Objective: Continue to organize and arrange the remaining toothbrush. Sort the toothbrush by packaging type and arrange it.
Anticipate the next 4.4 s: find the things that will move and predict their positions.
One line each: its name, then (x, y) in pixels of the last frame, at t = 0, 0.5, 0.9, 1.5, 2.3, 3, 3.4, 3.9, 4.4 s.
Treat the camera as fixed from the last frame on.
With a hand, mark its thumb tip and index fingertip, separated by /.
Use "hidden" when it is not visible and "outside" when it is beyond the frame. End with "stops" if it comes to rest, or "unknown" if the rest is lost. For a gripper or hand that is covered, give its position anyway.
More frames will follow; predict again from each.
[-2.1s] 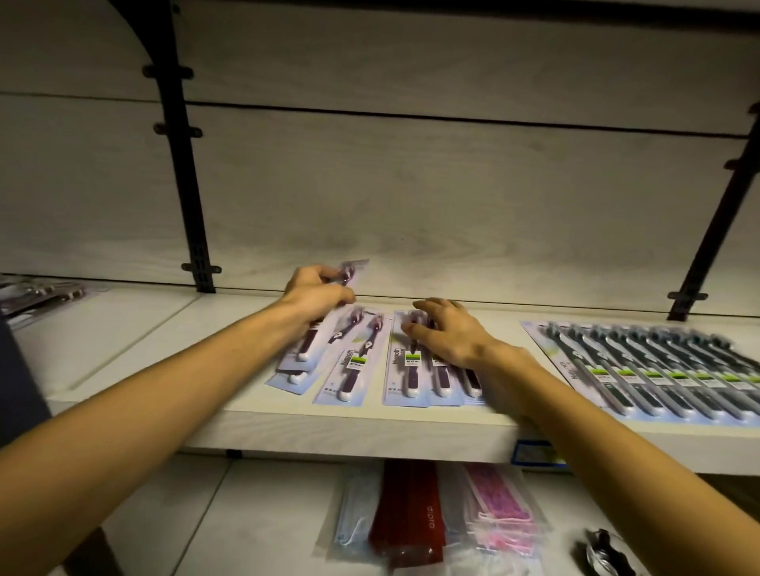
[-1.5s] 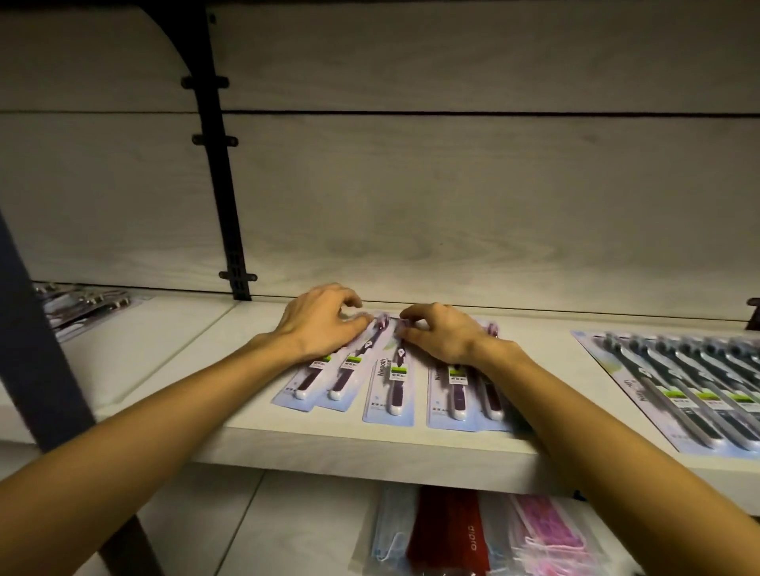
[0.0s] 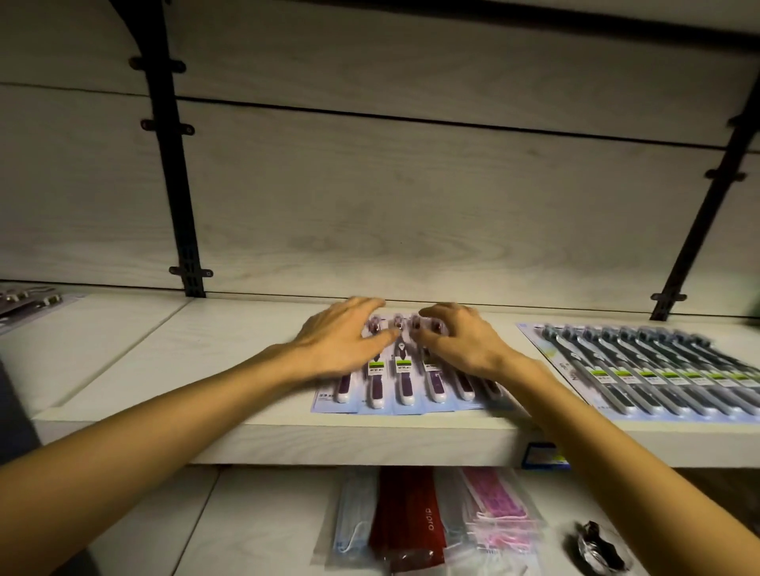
purple toothbrush pack: (344, 374) (363, 354) (367, 348) (393, 348) (402, 352) (402, 352) (402, 352) hidden hidden
purple toothbrush pack: (375, 368) (390, 360) (388, 352) (419, 353) (429, 361) (429, 361) hidden hidden hidden
purple toothbrush pack: (404, 366) (416, 364) (417, 359) (445, 360) (455, 361) (455, 361) hidden hidden hidden
purple toothbrush pack: (433, 368) (444, 369) (441, 360) (468, 359) (480, 364) (480, 364) hidden hidden hidden
purple toothbrush pack: (461, 374) (463, 364) (464, 357) (492, 354) (503, 369) (503, 369) hidden hidden hidden
purple toothbrush pack: (488, 380) (487, 367) (486, 356) (514, 354) (527, 372) (527, 372) hidden hidden hidden
left hand: (398, 329)/(385, 299) (418, 351)/(412, 345) (447, 395)/(425, 352) (489, 413)/(447, 348) (371, 523)/(374, 405) outside outside outside outside
right hand: (412, 328)/(420, 313) (426, 349)/(429, 332) (450, 368)/(444, 355) (476, 376)/(465, 350) (435, 419)/(446, 371) outside outside outside/(12, 272) outside/(13, 289)

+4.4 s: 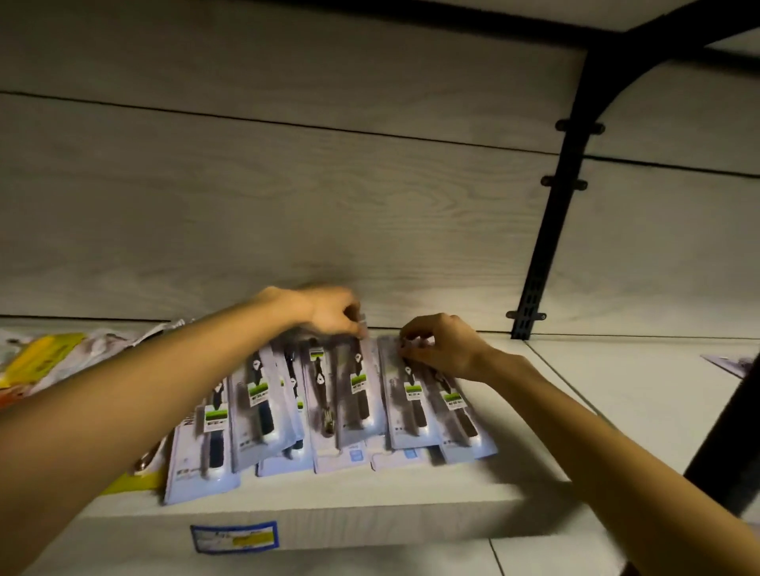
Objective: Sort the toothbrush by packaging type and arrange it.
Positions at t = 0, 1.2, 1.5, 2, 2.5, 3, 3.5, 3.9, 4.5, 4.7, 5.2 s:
brown toothbrush pack: (359, 386) (319, 330) (324, 333) (325, 259) (359, 289) (355, 330) (407, 399) (400, 411) (404, 411) (408, 411) (419, 424)
brown toothbrush pack: (386, 433) (386, 433) (384, 395) (379, 368) (413, 336) (463, 375) (447, 402) (442, 409) (440, 409) (443, 408) (445, 421)
brown toothbrush pack: (410, 392) (456, 412) (456, 412) (456, 412) (456, 412) (456, 412) (456, 412) (487, 408) (480, 405) (478, 403) (484, 422)
brown toothbrush pack: (455, 404) (455, 404) (455, 404) (455, 404) (455, 404) (455, 404) (455, 404) (524, 423) (506, 414) (501, 411) (515, 421)
left hand: (369, 333)/(350, 332) (305, 298)/(248, 296) (326, 315)/(262, 299) (316, 226)/(294, 213) (329, 241)/(320, 234) (357, 263)/(379, 249) (414, 332)/(418, 305) (435, 366)/(435, 352) (446, 362)/(423, 359) (471, 360)/(441, 350) (486, 356)/(471, 360)
right hand: (404, 348)/(401, 339) (370, 385)/(384, 375) (377, 409)/(398, 402) (423, 379)/(437, 383) (483, 303)/(475, 278) (463, 302)/(456, 282) (443, 325)/(434, 307) (453, 350)/(440, 334) (486, 335)/(464, 338) (511, 325)/(479, 332) (510, 311)/(481, 337)

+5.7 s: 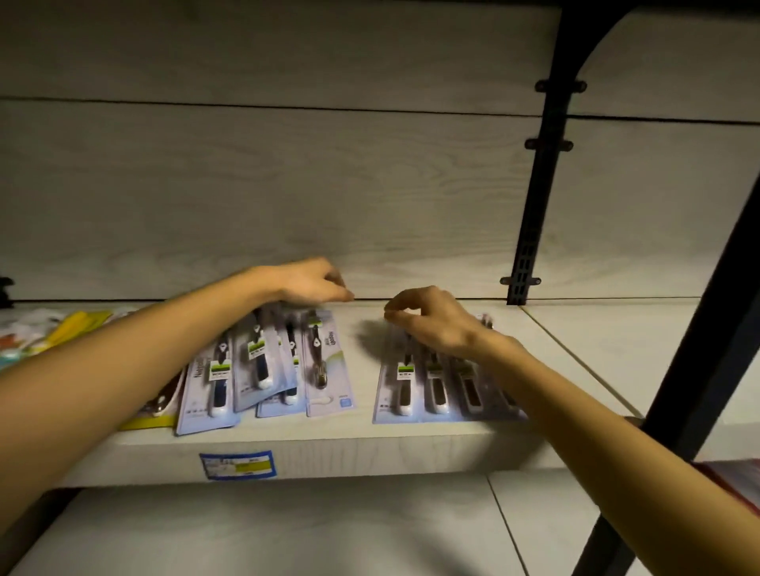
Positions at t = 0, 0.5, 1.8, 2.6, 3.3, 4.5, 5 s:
brown toothbrush pack: (401, 373) (401, 373) (407, 371) (472, 370) (590, 372) hidden (599, 345)
brown toothbrush pack: (435, 374) hidden (436, 372) (493, 360) (607, 368) hidden (604, 343)
brown toothbrush pack: (323, 361) (322, 354) (376, 366) (443, 363) (548, 368) (550, 382) (559, 350)
brown toothbrush pack: (467, 374) hidden (466, 377) (521, 352) (635, 370) hidden (631, 350)
brown toothbrush pack: (501, 380) (501, 380) (502, 383) (557, 354) hidden (718, 352) (691, 360)
brown toothbrush pack: (520, 368) (510, 359) hidden (576, 355) (730, 394) (711, 351) (698, 357)
left hand: (347, 298)/(339, 298) (289, 314)/(319, 307) (409, 329)/(359, 330) (496, 428)/(472, 353) (498, 399)/(477, 344) (749, 353)/(642, 316) (704, 348)/(603, 327)
right hand: (386, 312)/(383, 310) (312, 365)/(332, 362) (438, 325)/(444, 317) (489, 368)/(485, 352) (554, 420)/(550, 377) outside/(728, 343) (756, 372)/(713, 346)

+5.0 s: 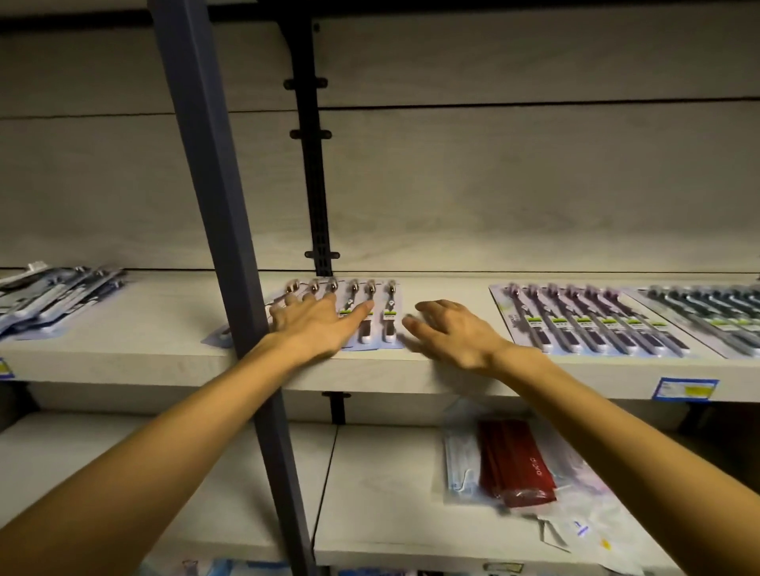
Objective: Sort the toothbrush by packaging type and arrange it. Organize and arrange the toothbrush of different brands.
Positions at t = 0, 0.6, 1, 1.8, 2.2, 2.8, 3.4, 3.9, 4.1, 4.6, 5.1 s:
brown toothbrush pack: (309, 303) (348, 302) (375, 301) (394, 306) (394, 309) (389, 319) (389, 319) hidden hidden hidden hidden
brown toothbrush pack: (328, 303) (346, 301) (391, 310) (414, 312) (415, 314) (412, 319) (412, 319) hidden hidden hidden hidden
brown toothbrush pack: (279, 306) (324, 303) (355, 301) (374, 304) (372, 308) (366, 319) (366, 319) hidden hidden hidden hidden
brown toothbrush pack: (348, 309) (364, 313) (412, 314) (435, 318) (436, 317) (436, 319) (436, 319) hidden hidden hidden hidden
brown toothbrush pack: (367, 315) (385, 313) (433, 311) (456, 312) (458, 311) (457, 318) (457, 318) hidden hidden hidden hidden
brown toothbrush pack: (389, 315) (404, 308) (449, 301) (477, 305) (478, 306) (475, 317) (475, 317) hidden hidden hidden hidden
navy toothbrush pack: outside outside outside outside outside outside outside outside outside (17, 314) (15, 313)
navy toothbrush pack: (32, 290) (32, 290) (32, 290) (32, 290) (32, 290) (32, 290) (32, 290) (32, 290) (32, 290) (92, 306) (117, 303)
navy toothbrush pack: hidden hidden hidden hidden hidden hidden hidden hidden hidden (133, 318) (166, 313)
left hand: (369, 304)/(331, 290) (371, 299)/(336, 301) (410, 327)/(393, 296) (446, 347)/(421, 305) (443, 349)/(420, 306) (396, 439)/(406, 356) outside (2, 310)/(13, 298) (28, 283)/(39, 270) (64, 270)/(77, 268) (68, 283)/(72, 278)
right hand: (405, 324)/(418, 307) (388, 326)/(404, 305) (434, 322)/(433, 302) (445, 332)/(457, 317) (443, 333)/(451, 307) (439, 354)/(445, 335) (10, 376)/(36, 370) (48, 284)/(54, 273) (66, 267)/(81, 254) (100, 282)/(112, 266) (135, 274)/(132, 258)

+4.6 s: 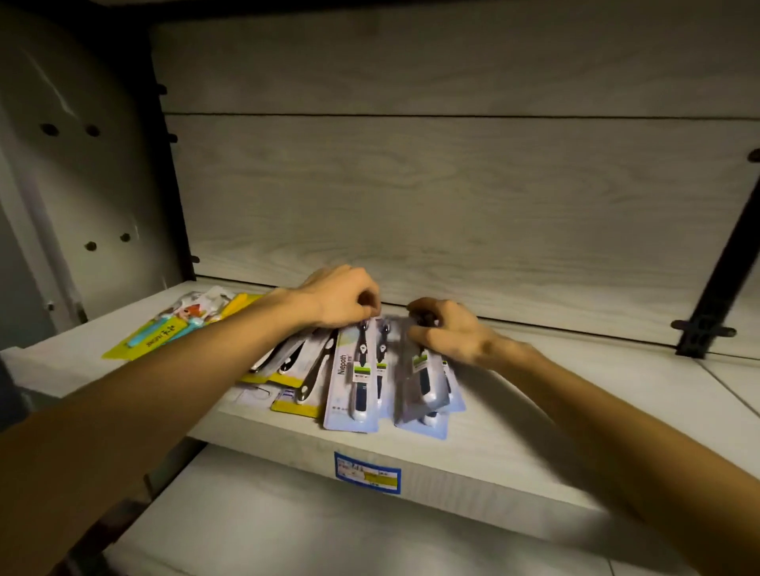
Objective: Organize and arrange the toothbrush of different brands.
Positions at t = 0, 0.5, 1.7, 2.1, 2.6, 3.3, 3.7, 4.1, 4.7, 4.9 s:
navy toothbrush pack: (356, 376) (358, 375) (357, 376) (392, 377) (416, 377) (419, 363) stops
navy toothbrush pack: (382, 366) (382, 366) (390, 375) (425, 377) (444, 380) (438, 382) (440, 368) stops
navy toothbrush pack: hidden hidden (440, 380) (466, 382) (477, 382) (460, 389) (455, 387) (453, 387) (448, 393) (448, 393)
navy toothbrush pack: (423, 371) (476, 377) (485, 378) (508, 385) (517, 385) (509, 400) (499, 395) (494, 396) (493, 407) (495, 409)
navy toothbrush pack: (427, 413) (427, 413) (427, 413) (427, 413) (427, 413) (427, 413) (427, 413) (427, 413) (601, 424) (597, 425)
navy toothbrush pack: (451, 386) (515, 393) (537, 403) (563, 408) (563, 403) (576, 412) (570, 414) (569, 417) (531, 415) (533, 417)
left hand: (371, 310)/(378, 306) (377, 329)/(368, 319) (460, 333)/(452, 335) (490, 324)/(475, 315) (532, 341)/(513, 342) (515, 355)/(491, 346) (536, 361)/(524, 333) (557, 358)/(535, 351) (535, 354)/(530, 348) (535, 348)/(526, 328)
right hand: (412, 331)/(408, 307) (460, 328)/(448, 303) (483, 328)/(497, 301) (497, 332)/(494, 320) (550, 344)/(529, 328) (546, 355)/(529, 342) (572, 348)/(576, 340) (555, 360)/(567, 364) (552, 358)/(548, 349) (564, 353)/(547, 353)

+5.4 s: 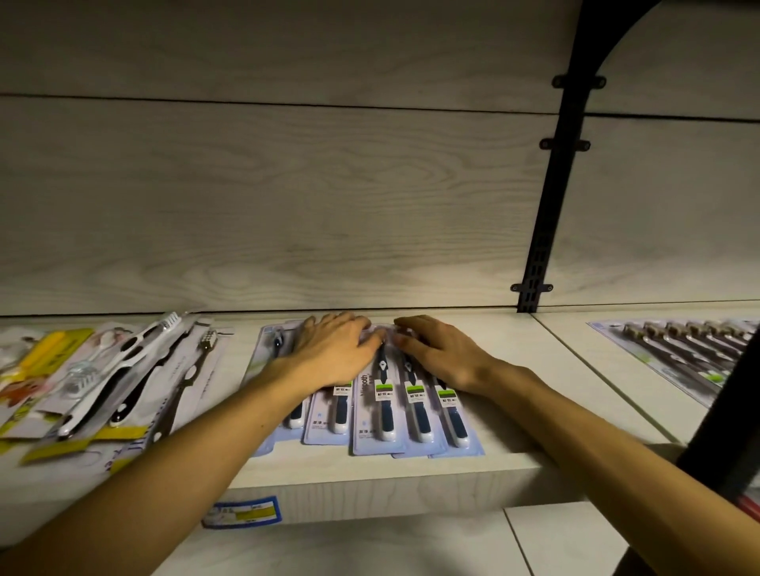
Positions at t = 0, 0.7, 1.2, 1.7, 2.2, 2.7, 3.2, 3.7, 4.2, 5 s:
navy toothbrush pack: (267, 374) (257, 405) (270, 399) (270, 399) (275, 399) (320, 400) (336, 377) (414, 372) (442, 394) (435, 394)
navy toothbrush pack: (299, 390) (300, 392) (319, 389) (325, 389) (314, 393) (354, 395) (364, 381) (442, 378) (461, 395) (467, 394)
navy toothbrush pack: (337, 391) (340, 394) (363, 395) (374, 396) (374, 396) (374, 396) (390, 394) (475, 393) (489, 394) (493, 394)
navy toothbrush pack: (381, 392) (388, 395) (405, 393) (411, 393) (411, 393) (411, 393) (418, 390) (497, 389) (518, 392) (517, 395)
navy toothbrush pack: (449, 400) (457, 400) (475, 400) (479, 400) (479, 400) (479, 400) (483, 402) (537, 371) (574, 375) (555, 394)
navy toothbrush pack: (416, 393) (420, 394) (439, 392) (444, 392) (444, 392) (444, 392) (451, 396) (519, 384) (548, 387) (537, 394)
left hand: (383, 327)/(370, 331) (348, 344)/(337, 329) (370, 336)/(365, 332) (345, 338)/(344, 320) (343, 343)/(347, 327) (352, 329)/(364, 321) (386, 378)/(379, 348) (470, 380)/(456, 357) (499, 360)/(487, 344) (143, 329)/(150, 333)
right hand: (397, 332)/(396, 323) (370, 348)/(376, 327) (395, 326)/(389, 326) (394, 329)/(390, 343) (392, 330)/(389, 340) (403, 330)/(396, 337) (421, 366)/(412, 346) (501, 367)/(494, 380) (544, 369)/(538, 379) (182, 342)/(211, 319)

